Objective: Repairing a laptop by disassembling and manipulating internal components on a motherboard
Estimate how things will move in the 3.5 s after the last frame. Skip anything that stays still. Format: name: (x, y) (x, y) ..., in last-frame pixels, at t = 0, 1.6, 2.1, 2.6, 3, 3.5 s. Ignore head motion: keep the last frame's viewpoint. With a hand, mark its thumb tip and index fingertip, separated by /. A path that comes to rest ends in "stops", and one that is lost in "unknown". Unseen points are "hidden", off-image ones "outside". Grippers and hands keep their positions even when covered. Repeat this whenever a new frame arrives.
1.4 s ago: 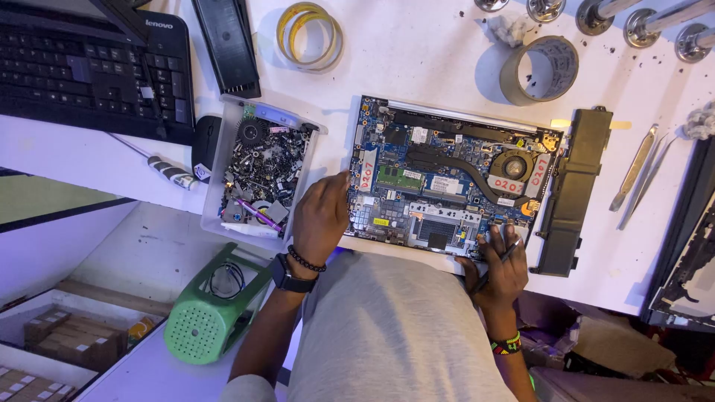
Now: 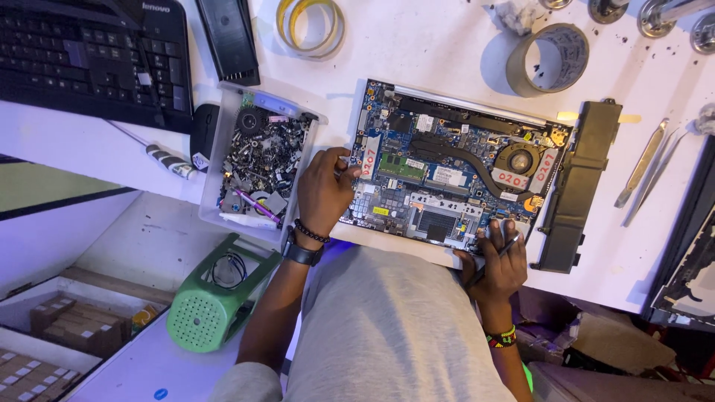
thin black precision screwdriver: (498, 257) (504, 252) (514, 248) (512, 255) (505, 257) (513, 261)
left hand: (360, 168)/(348, 155) (479, 366)/(518, 372) unknown
right hand: (457, 250)/(479, 234) (461, 247)/(483, 231) (466, 244)/(490, 231) (464, 247)/(489, 235) (471, 249)/(484, 236) (486, 250)/(493, 244)

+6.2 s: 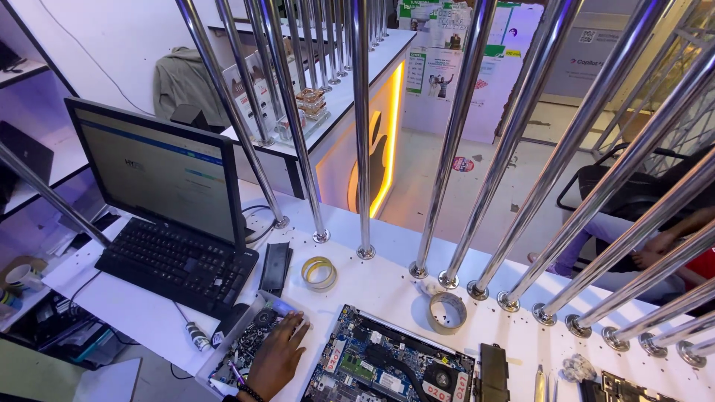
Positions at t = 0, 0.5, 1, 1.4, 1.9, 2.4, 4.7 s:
left hand: (305, 349)/(309, 323) (286, 352)/(308, 323) (282, 329)/(284, 310) (242, 323)/(242, 302) (207, 321)/(205, 308) (213, 327)/(212, 318) (227, 295)/(222, 289)

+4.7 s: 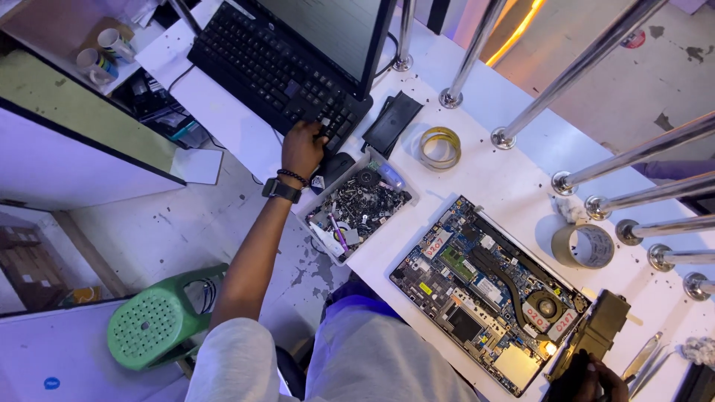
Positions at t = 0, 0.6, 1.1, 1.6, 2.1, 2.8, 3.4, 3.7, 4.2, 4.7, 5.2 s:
thin black precision screwdriver: hidden (498, 335) (459, 247) (478, 239) (506, 214) (460, 222) (455, 222) (458, 220) (459, 219) (489, 218) (475, 197)
narrow black bracket with silver tab: (325, 122) (402, 228) (430, 232) (445, 205) (446, 199) (435, 196) (434, 200) (435, 199) (435, 201) (432, 198) (433, 194)
left hand: (327, 137)/(322, 128) (376, 251)/(378, 234) (423, 257)/(425, 240) (428, 232)/(428, 219) (432, 235)/(437, 225) (432, 226)/(433, 217) (433, 226)/(434, 212) (433, 226)/(434, 213) (433, 228)/(435, 211) (434, 224)/(436, 213) (436, 221)/(437, 211)
right hand: (568, 381)/(581, 370) (486, 301)/(493, 298) (440, 236)/(442, 228) (459, 221)/(459, 218) (482, 198)/(483, 198) (442, 213)/(442, 207) (446, 217)/(443, 206) (447, 211)/(445, 203) (445, 208)/(449, 203) (466, 206)/(471, 208) (455, 186)/(460, 180)

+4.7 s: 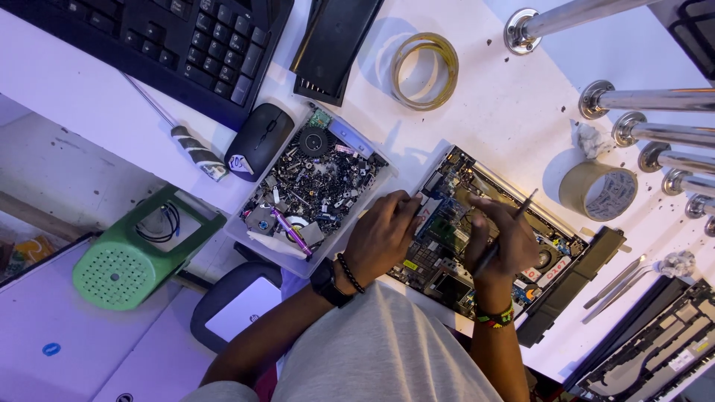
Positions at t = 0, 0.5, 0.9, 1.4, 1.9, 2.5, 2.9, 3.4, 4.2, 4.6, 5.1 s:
thin black precision screwdriver: (504, 233) (482, 188) (485, 190) (488, 199) (489, 194) (476, 194) (469, 191) (468, 193) stops
left hand: (422, 219)/(423, 199) (424, 214)/(424, 195) (424, 217)/(422, 188) (418, 222)/(421, 191) (424, 218)/(426, 188) (426, 213)/(426, 184) (424, 212)/(425, 184) (424, 212)/(426, 185) (424, 211)/(424, 184) (424, 216)/(423, 188) (420, 220)/(424, 192)
right hand: (471, 214)/(476, 206) (451, 166)/(460, 158) (460, 167)/(459, 166) (463, 188)/(461, 181) (465, 173)/(471, 168) (449, 178)/(458, 169) (449, 176)/(451, 166) (446, 178)/(451, 168) stops

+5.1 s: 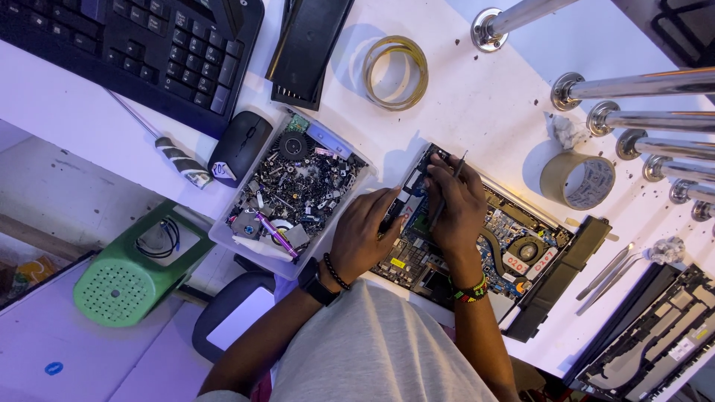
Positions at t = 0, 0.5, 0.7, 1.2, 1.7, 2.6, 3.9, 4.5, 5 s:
thin black precision screwdriver: (447, 192) (448, 191) (445, 190) (444, 191) (450, 195) (484, 274) (590, 327) (612, 301) (530, 309)
left hand: (401, 217)/(402, 188) (401, 217)/(403, 192) (401, 215)/(405, 192) (400, 217)/(403, 193) (402, 220)/(402, 191) (380, 295)/(381, 256) (544, 279)/(563, 256) (563, 269)/(555, 255) (307, 211)/(312, 197)
right hand: (427, 177)/(428, 168) (426, 177)/(427, 167) (421, 175)/(428, 166) (419, 174)/(429, 167) (425, 176)/(432, 168) (493, 267)/(517, 237) (557, 304)/(556, 304) (575, 288)/(584, 287) (496, 281)/(500, 279)

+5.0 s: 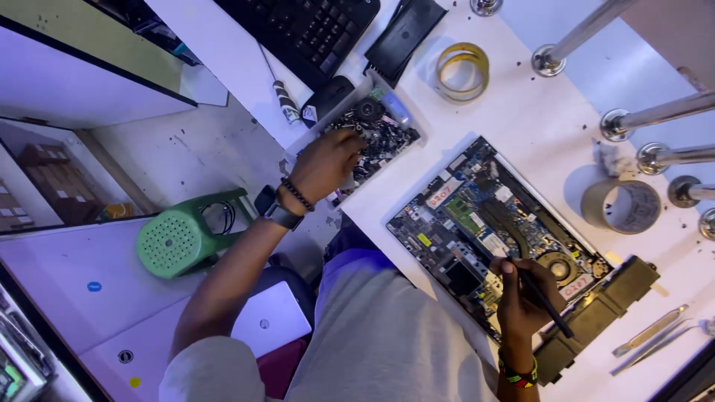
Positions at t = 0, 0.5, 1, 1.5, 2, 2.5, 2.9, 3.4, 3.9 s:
thin black precision screwdriver: (541, 299) (442, 259) (448, 250) (478, 241) (477, 244) (480, 249) (479, 254) (480, 255) (484, 259)
left hand: (358, 155)/(365, 147) (338, 139)/(355, 131) (346, 150)/(353, 150) (347, 138)/(346, 141) (342, 125)/(342, 119) (356, 120)/(365, 111) (346, 133)/(349, 137) (346, 139)/(347, 142) (338, 133)/(346, 132)
right hand: (510, 263)/(516, 264) (427, 227)/(436, 228) (428, 214)/(437, 216) (457, 205)/(463, 208) (456, 213)/(463, 215) (456, 215)/(464, 215) (461, 221)/(467, 222) (459, 221)/(467, 221) (467, 223)/(473, 225)

